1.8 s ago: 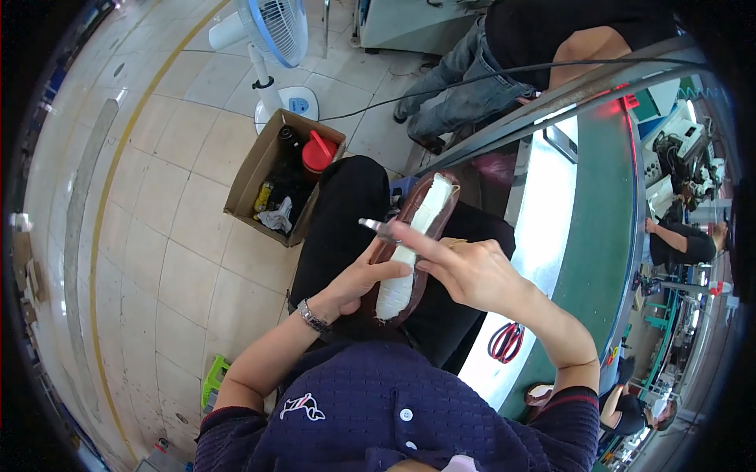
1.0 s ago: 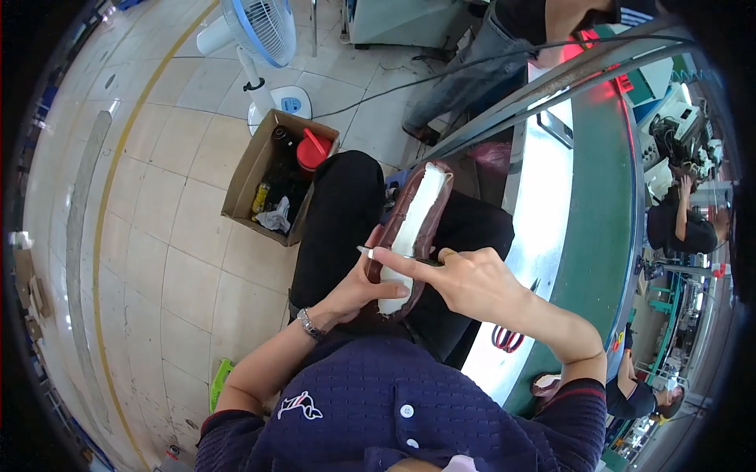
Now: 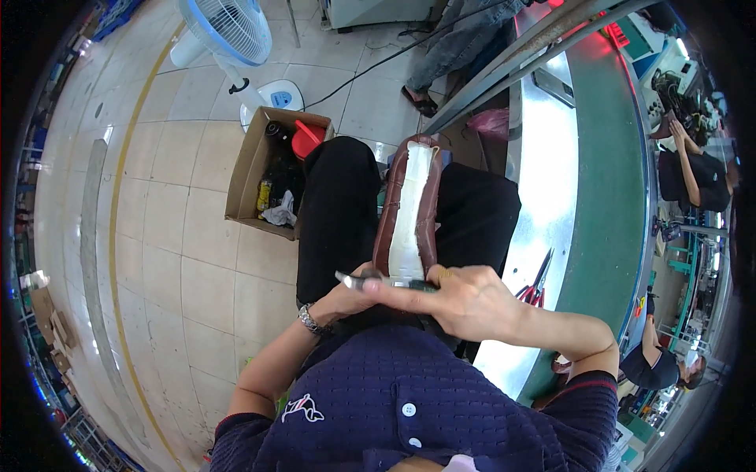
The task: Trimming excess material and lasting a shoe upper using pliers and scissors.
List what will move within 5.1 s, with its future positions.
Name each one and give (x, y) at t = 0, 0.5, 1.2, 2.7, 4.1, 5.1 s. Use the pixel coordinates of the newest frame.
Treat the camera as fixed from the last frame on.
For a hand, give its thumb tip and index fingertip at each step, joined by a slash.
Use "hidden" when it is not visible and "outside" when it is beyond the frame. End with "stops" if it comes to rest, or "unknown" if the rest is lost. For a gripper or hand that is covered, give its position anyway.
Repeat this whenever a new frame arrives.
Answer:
brown leather ankle boot: (409, 218) (405, 225) (423, 223) (423, 266) (429, 258) (423, 264)
green-handled lasting pliers: (390, 283) (427, 170) (492, 275) (443, 308) (529, 255) (523, 263)
left hand: (405, 291)/(411, 275) (408, 287)/(405, 241) (413, 288)/(405, 192) (441, 236)/(430, 238) (439, 216)/(433, 230) (426, 314)/(409, 261)
right hand: (431, 289)/(375, 278) (441, 192)/(414, 141) (470, 299)/(476, 278) (433, 310)/(444, 343) (525, 260)/(533, 247) (416, 235)/(425, 221)

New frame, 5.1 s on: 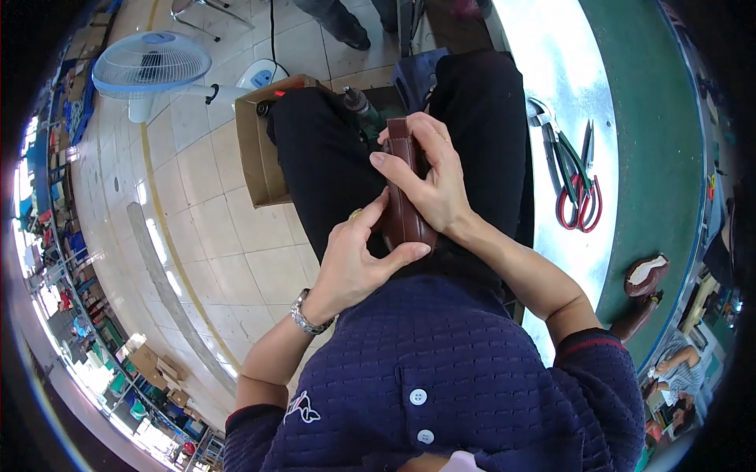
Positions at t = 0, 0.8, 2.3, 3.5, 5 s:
brown leather ankle boot: (406, 191) (415, 194) (485, 72) (395, 143) (407, 195)
left hand: (425, 252)/(395, 191) (432, 257)/(396, 184) (485, 149)/(449, 26) (417, 218)/(424, 172) (425, 251)/(396, 189)
right hand: (380, 161)/(392, 139) (424, 214)/(419, 132) (459, 124)/(466, 66) (407, 216)/(411, 173) (422, 230)/(423, 188)

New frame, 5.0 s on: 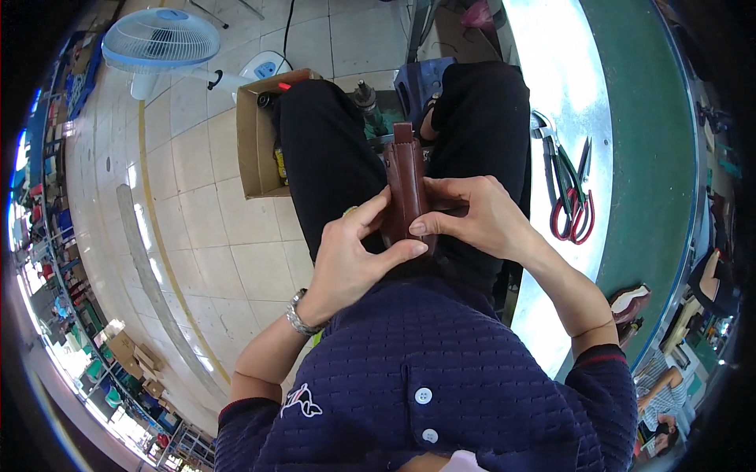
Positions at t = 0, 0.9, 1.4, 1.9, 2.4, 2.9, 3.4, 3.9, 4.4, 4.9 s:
brown leather ankle boot: (406, 195) (416, 186) (469, 115) (646, 177) hidden hidden hidden hidden (646, 226) (646, 226)
left hand: (422, 251)/(396, 188) (420, 249)/(394, 185) (440, 163)/(418, 93) (410, 190)/(404, 160) unknown
right hand: (420, 230)/(422, 189) (421, 234)/(418, 162) (452, 190)/(468, 124) (631, 186)/(661, 193) (625, 158)/(658, 178) (510, 97)/(550, 73) (427, 117)/(415, 112) (404, 127)/(406, 118) (406, 128)/(408, 119) (407, 120)/(408, 113)

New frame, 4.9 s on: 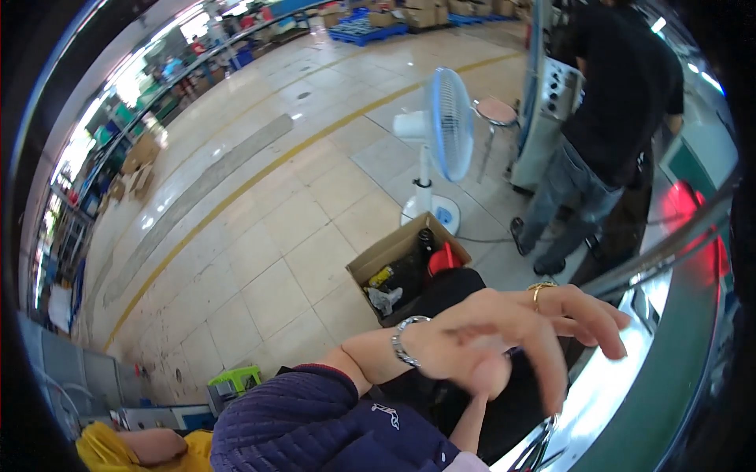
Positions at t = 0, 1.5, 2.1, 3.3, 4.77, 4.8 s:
left hand: (498, 380)/(548, 406) (488, 379)/(494, 375) (472, 377)/(477, 370) (466, 344)/(469, 345) (452, 352)/(452, 347) (454, 353)/(453, 348)
right hand: (483, 352)/(486, 349) (481, 345)/(486, 340) (471, 365)/(471, 359) (465, 350)/(472, 346) (467, 345)/(469, 339) (469, 344)/(471, 339)

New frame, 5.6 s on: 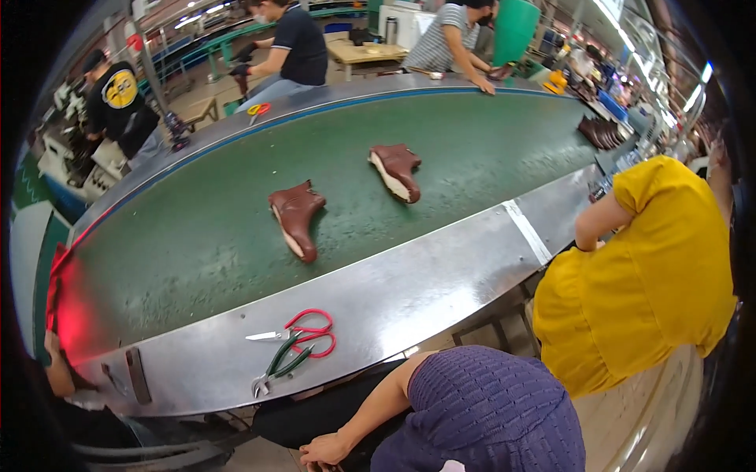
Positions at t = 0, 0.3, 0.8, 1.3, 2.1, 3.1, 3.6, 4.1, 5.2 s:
left hand: (313, 448)/(311, 444) (319, 459)/(314, 455) (319, 466)/(317, 462) (324, 466)/(312, 462) (318, 460)/(314, 458) (320, 458)/(312, 456) (321, 460)/(313, 457) (320, 460)/(313, 456) (325, 447)/(321, 444)
right hand: (324, 467)/(311, 465) (322, 471)/(307, 467) (321, 467)/(309, 466) (321, 468)/(310, 467) (319, 463)/(307, 463) (317, 461)/(305, 461) (316, 461)/(304, 462) (315, 462)/(305, 461) (320, 450)/(311, 451)

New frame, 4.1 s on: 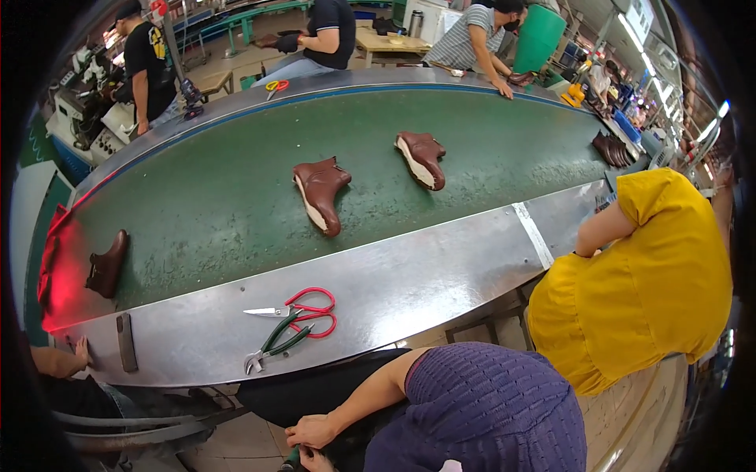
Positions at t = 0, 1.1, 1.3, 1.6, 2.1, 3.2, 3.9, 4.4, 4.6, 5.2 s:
left hand: (312, 445)/(304, 440) (317, 431)/(313, 428) (314, 431)/(310, 429) (309, 432)/(306, 430) (313, 432)/(308, 431) (305, 431)/(302, 429) (308, 443)/(303, 444) stops

